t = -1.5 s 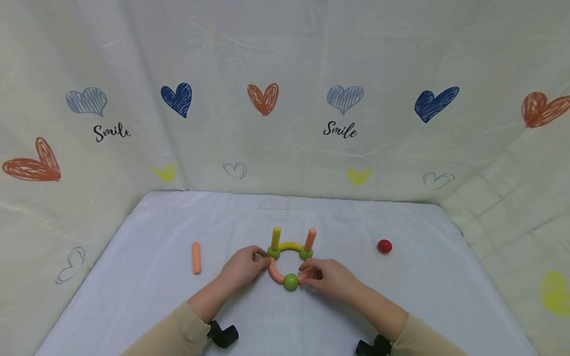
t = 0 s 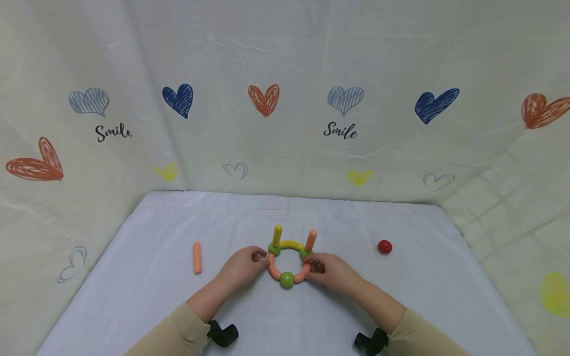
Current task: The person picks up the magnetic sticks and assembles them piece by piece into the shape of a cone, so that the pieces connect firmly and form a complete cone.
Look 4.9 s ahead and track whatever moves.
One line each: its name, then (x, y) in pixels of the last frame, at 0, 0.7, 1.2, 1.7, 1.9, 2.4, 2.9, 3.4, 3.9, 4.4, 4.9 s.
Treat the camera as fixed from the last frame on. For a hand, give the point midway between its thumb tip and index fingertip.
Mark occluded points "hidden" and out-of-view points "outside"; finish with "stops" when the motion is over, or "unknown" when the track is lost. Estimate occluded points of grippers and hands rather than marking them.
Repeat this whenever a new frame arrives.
orange magnetic stick: (198, 258) (198, 258) (198, 258) (197, 258) (198, 258) (196, 259) (204, 259) (231, 264) (262, 261) (284, 263) (288, 264)
left hand: (275, 260) (231, 245) (205, 243) (203, 248) (204, 249) (204, 249) (214, 249) (243, 255) (273, 254) (293, 257) (298, 260)

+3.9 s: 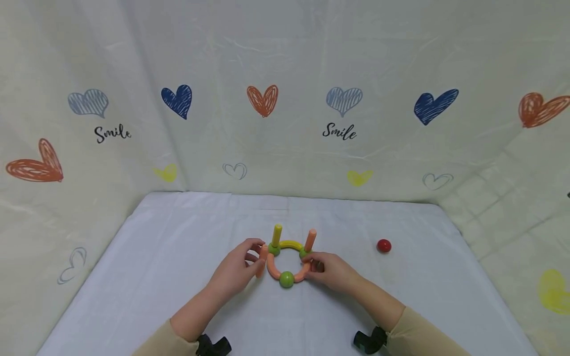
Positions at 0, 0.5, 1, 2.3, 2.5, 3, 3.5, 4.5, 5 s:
orange magnetic stick: (262, 261) (284, 263) stops
left hand: (273, 253) (293, 257) (297, 260) (286, 250) (285, 250) (281, 247) (276, 240) (284, 231) (286, 230)
right hand: (310, 271) (309, 271) (310, 271) (310, 271) (311, 271) (324, 265) (362, 250) (392, 241) (393, 243)

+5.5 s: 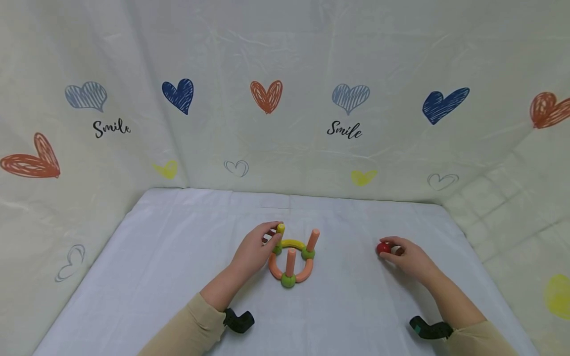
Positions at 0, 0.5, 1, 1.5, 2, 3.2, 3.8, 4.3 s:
red magnetic ball: (383, 249) (381, 253) (381, 257) (379, 259) (372, 247) (318, 220) (314, 225) (312, 226)
right hand: (389, 250) (389, 249) (387, 258) (385, 260) (377, 248) (325, 222) (321, 225) (318, 227)

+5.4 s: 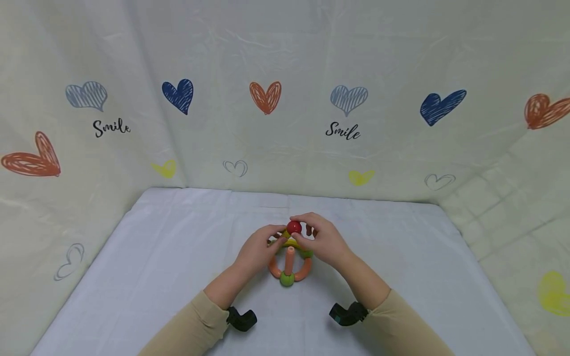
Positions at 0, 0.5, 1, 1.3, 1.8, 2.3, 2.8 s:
left hand: (296, 235) (295, 235) (290, 242) (289, 255) (295, 262) stops

